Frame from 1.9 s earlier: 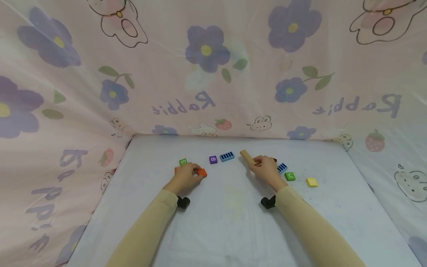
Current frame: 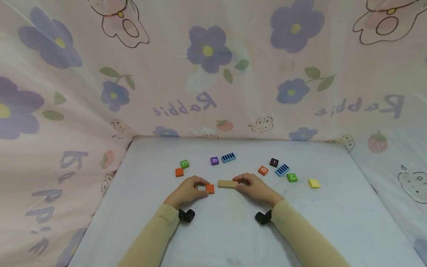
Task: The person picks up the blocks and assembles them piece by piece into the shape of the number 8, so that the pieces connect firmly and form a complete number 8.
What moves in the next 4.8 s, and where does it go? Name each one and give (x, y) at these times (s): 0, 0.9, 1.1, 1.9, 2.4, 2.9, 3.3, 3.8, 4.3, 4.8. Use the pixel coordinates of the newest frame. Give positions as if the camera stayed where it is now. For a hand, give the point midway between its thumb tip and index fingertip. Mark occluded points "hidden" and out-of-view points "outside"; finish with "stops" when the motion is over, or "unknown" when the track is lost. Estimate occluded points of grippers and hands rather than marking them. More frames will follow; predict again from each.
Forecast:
plain orange square block: (179, 172) (179, 172) (179, 172) (179, 172) (179, 172) (180, 173) (180, 173) (179, 173) (196, 183) (210, 196)
left hand: (210, 191) (211, 184) (212, 184) (212, 182) (182, 173) (178, 176) (179, 176) (179, 176) (195, 188) (209, 199)

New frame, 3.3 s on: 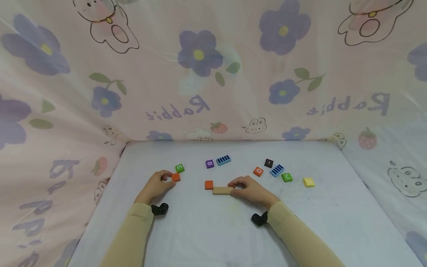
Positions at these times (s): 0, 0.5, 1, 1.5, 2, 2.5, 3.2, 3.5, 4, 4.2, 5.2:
plain orange square block: (175, 177) (174, 177) (192, 187) (206, 199) (209, 199) stops
left hand: (175, 180) (174, 180) (191, 191) (205, 201) (208, 202) stops
right hand: (232, 190) (232, 190) (232, 190) (232, 190) (232, 190) (232, 190) (233, 190) (239, 187) (262, 176) stops

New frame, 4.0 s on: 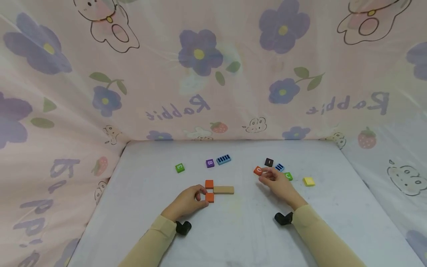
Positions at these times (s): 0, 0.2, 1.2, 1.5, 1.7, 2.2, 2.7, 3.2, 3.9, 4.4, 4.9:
orange block with white O: (258, 171) (259, 171) (258, 171) (256, 172) (254, 173) (246, 176) (239, 177) (236, 181) stops
right hand: (262, 176) (265, 174) (262, 174) (260, 176) (259, 177) (250, 178) (242, 178) (239, 182) (240, 183) (245, 182) (262, 180)

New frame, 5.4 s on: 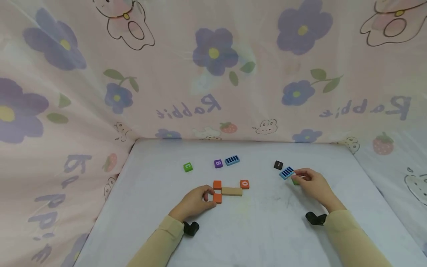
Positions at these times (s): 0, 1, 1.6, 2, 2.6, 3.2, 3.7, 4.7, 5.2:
green block with white C: (296, 181) (296, 182) (294, 183) (286, 183) (259, 191) (247, 200) stops
right hand: (297, 175) (299, 184) (298, 186) (289, 187) (263, 194) (251, 203) (251, 203) (251, 202) (263, 190)

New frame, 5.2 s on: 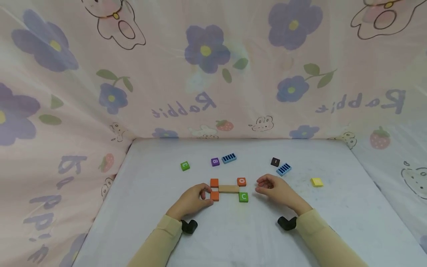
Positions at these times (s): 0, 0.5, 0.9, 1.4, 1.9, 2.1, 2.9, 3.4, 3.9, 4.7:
black block with white I: (275, 162) (275, 162) (275, 162) (275, 162) (275, 162) (274, 160) (246, 168) (242, 171) (238, 172) (238, 173)
right hand: (259, 187) (276, 162) (279, 159) (279, 163) (280, 164) (278, 161) (250, 170) (245, 169) (242, 171) (241, 171)

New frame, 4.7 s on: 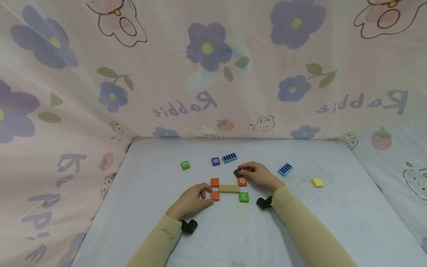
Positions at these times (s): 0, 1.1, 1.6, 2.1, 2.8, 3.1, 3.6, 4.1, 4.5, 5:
left hand: (214, 198) (215, 198) (215, 199) (215, 198) (214, 198) (215, 198) (214, 198) (214, 198) (209, 193) (184, 167)
right hand: (242, 171) (243, 169) (243, 165) (238, 157) (234, 155) (234, 155) (235, 155) (243, 166) (241, 170) (242, 171)

